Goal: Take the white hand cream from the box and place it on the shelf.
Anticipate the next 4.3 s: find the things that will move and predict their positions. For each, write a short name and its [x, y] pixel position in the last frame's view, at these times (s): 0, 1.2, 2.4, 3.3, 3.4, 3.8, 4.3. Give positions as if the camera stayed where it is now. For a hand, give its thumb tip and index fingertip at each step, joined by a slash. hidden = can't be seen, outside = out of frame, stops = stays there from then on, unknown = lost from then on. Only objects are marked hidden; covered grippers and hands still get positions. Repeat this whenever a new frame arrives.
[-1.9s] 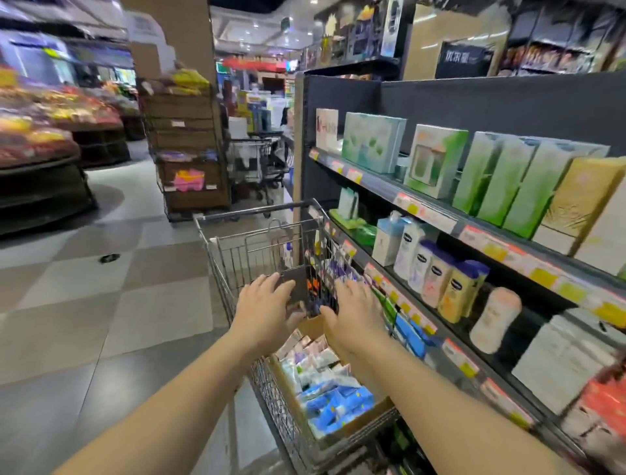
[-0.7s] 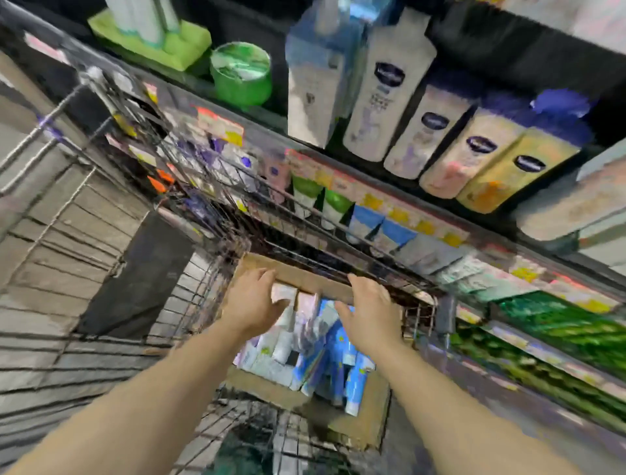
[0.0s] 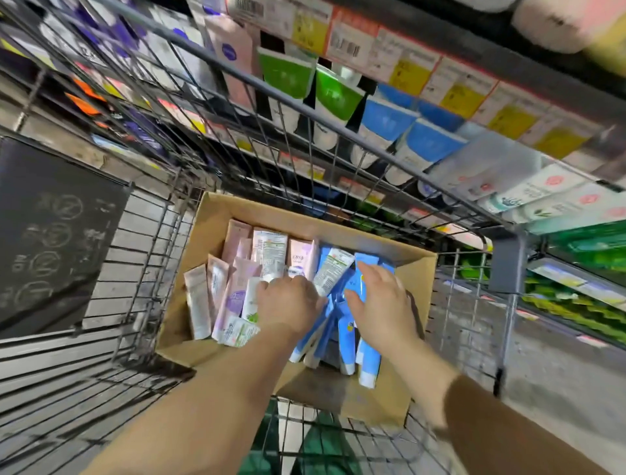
white hand cream tube with green leaf print: [333, 271] [344, 258] hidden hidden hidden hidden hidden
left hand: [324, 293]/[308, 298] [284, 273]/[270, 284] unknown
right hand: [348, 285]/[360, 256] [332, 285]/[347, 265] unknown

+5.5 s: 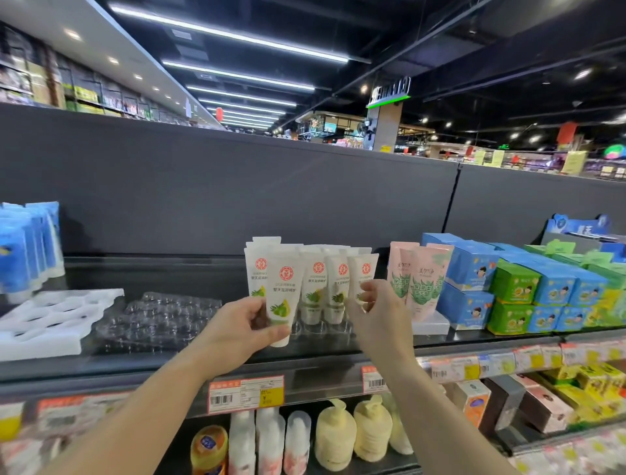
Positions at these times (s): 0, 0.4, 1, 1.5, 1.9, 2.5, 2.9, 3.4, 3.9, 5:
white hand cream tube with green leaf print: [283, 296] [311, 292] [371, 289] [366, 295] stops
left hand: [288, 330]/[289, 308] [300, 332]/[304, 307] [266, 333]/[267, 326] [267, 333]/[264, 318] [265, 322]/[265, 305] unknown
right hand: [345, 297]/[357, 282] [292, 314]/[296, 301] [361, 300]/[368, 288] [358, 309]/[367, 301] [329, 310]/[340, 290] unknown

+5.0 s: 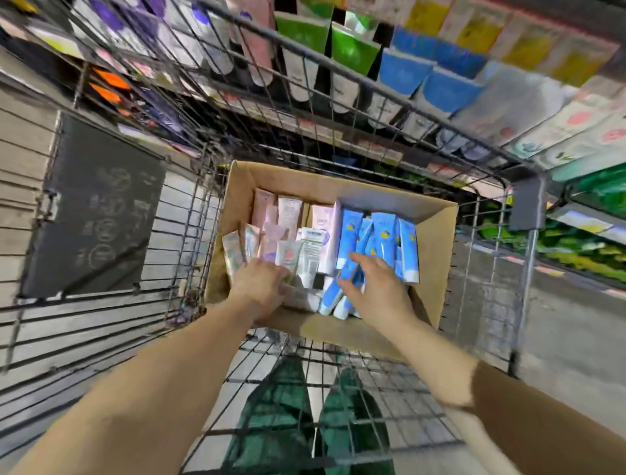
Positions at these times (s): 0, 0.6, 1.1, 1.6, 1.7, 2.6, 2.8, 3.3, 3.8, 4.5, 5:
white hand cream tube with green leaf print: [300, 299] [328, 286] [357, 247] [366, 237] [385, 224] hidden hidden hidden hidden hidden hidden
white hand cream tube with green leaf print: [287, 261] [289, 263] [290, 264] [294, 256] [308, 236] hidden hidden hidden hidden hidden hidden
left hand: [287, 289]/[286, 277] [310, 283]/[317, 263] [288, 267]/[282, 272] [293, 250]/[291, 255] [305, 225]/[304, 231] unknown
right hand: [340, 278]/[349, 255] [318, 299]/[325, 271] [358, 269]/[366, 247] [358, 271]/[376, 245] [372, 265]/[396, 238] unknown

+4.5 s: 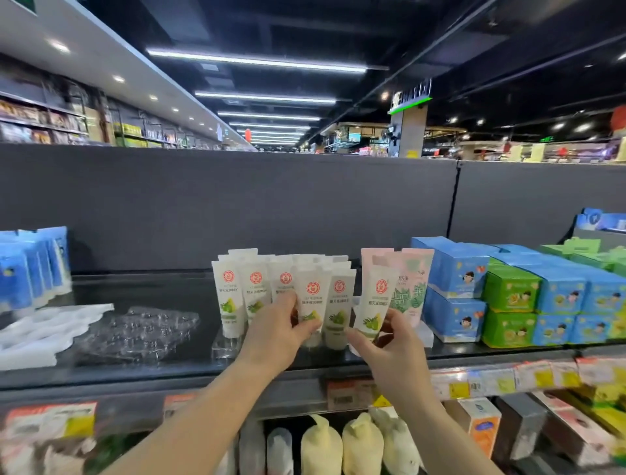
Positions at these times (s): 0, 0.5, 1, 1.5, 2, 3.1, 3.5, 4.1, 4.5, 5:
white hand cream tube with green leaf print: [376, 304] [367, 306] [364, 310] [364, 308] [307, 301] [305, 302] [295, 312] hidden hidden hidden
white hand cream tube with green leaf print: [311, 303] [302, 300] [306, 300] [310, 305] [278, 308] [281, 307] [270, 313] hidden hidden hidden
left hand: [319, 319]/[312, 303] [315, 311]/[306, 302] [316, 312]/[307, 299] [316, 321]/[311, 305] [289, 331]/[290, 319] [286, 326]/[283, 316] [178, 345]/[176, 325] unknown
right hand: [346, 329]/[363, 316] [340, 331]/[358, 315] [337, 335]/[358, 318] [335, 332]/[356, 317] [271, 347]/[279, 319] [294, 333]/[295, 327] [193, 348]/[190, 336] unknown

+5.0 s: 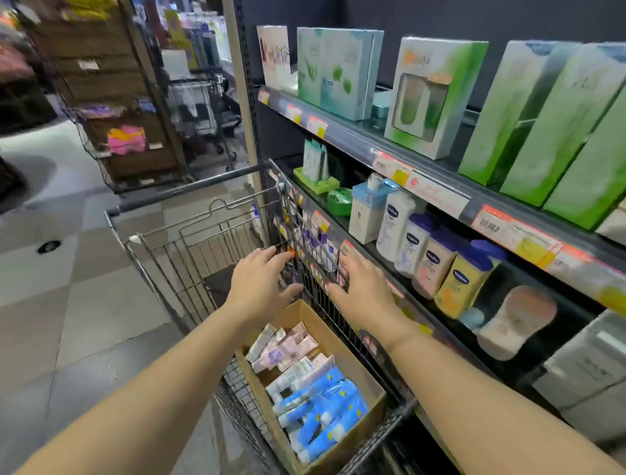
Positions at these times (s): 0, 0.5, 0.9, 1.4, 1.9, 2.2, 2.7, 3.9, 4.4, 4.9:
white hand cream tube with green leaf print: hidden [272, 338] [272, 338] [274, 332] [270, 334] [268, 336] [287, 324] [276, 320] [334, 309] outside
white hand cream tube with green leaf print: hidden [295, 363] [295, 363] [295, 363] [295, 363] [295, 363] [295, 363] [296, 367] [342, 330] outside
left hand: [304, 279]/[291, 243] [279, 291]/[281, 271] [263, 303]/[267, 286] [258, 302]/[260, 292] [260, 300]/[262, 288] [263, 315]/[266, 302] [280, 337]/[287, 328] [275, 331]/[277, 327] [326, 324]/[330, 323] outside
right hand: [328, 282]/[341, 256] [322, 297]/[338, 287] [286, 318]/[296, 312] [265, 328]/[269, 331] [267, 330]/[268, 335] [276, 332]/[278, 331] [293, 323]/[293, 313] [294, 370]/[301, 366] [346, 331]/[347, 323] outside

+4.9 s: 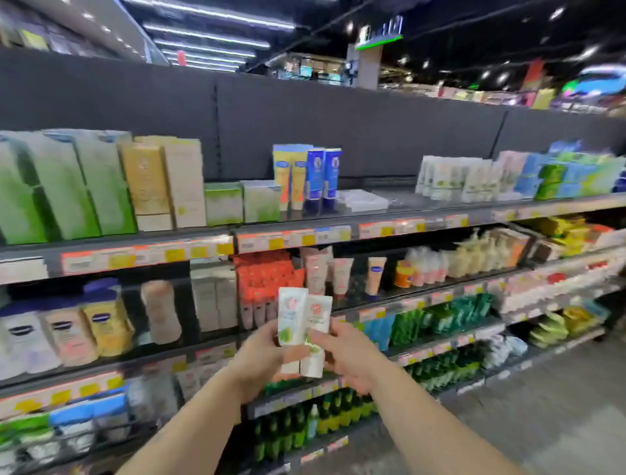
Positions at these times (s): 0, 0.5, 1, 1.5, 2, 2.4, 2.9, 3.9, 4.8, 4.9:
white hand cream tube with green leaf print: [291, 323] [422, 256] [458, 183] [464, 171] [467, 177] [474, 179] [481, 175] stops
white hand cream tube with green leaf print: [316, 333] [475, 280] [504, 203] [504, 174] [512, 168] [507, 169] [463, 173] [454, 178] stops
left hand: [315, 353]/[304, 327] [430, 267]/[424, 268] [461, 192]/[460, 188] [468, 179]/[460, 175] [465, 186]/[461, 181] [471, 188]/[464, 182] [460, 190]/[453, 183] [454, 195]/[447, 190] stops
right hand: [307, 336]/[301, 329] [473, 273]/[471, 261] [492, 203]/[489, 203] [494, 177]/[495, 178] [500, 175]/[501, 171] [493, 176]/[495, 172] [472, 184]/[467, 178] [469, 200]/[461, 196] [471, 200]/[465, 185] [472, 199]/[465, 184]

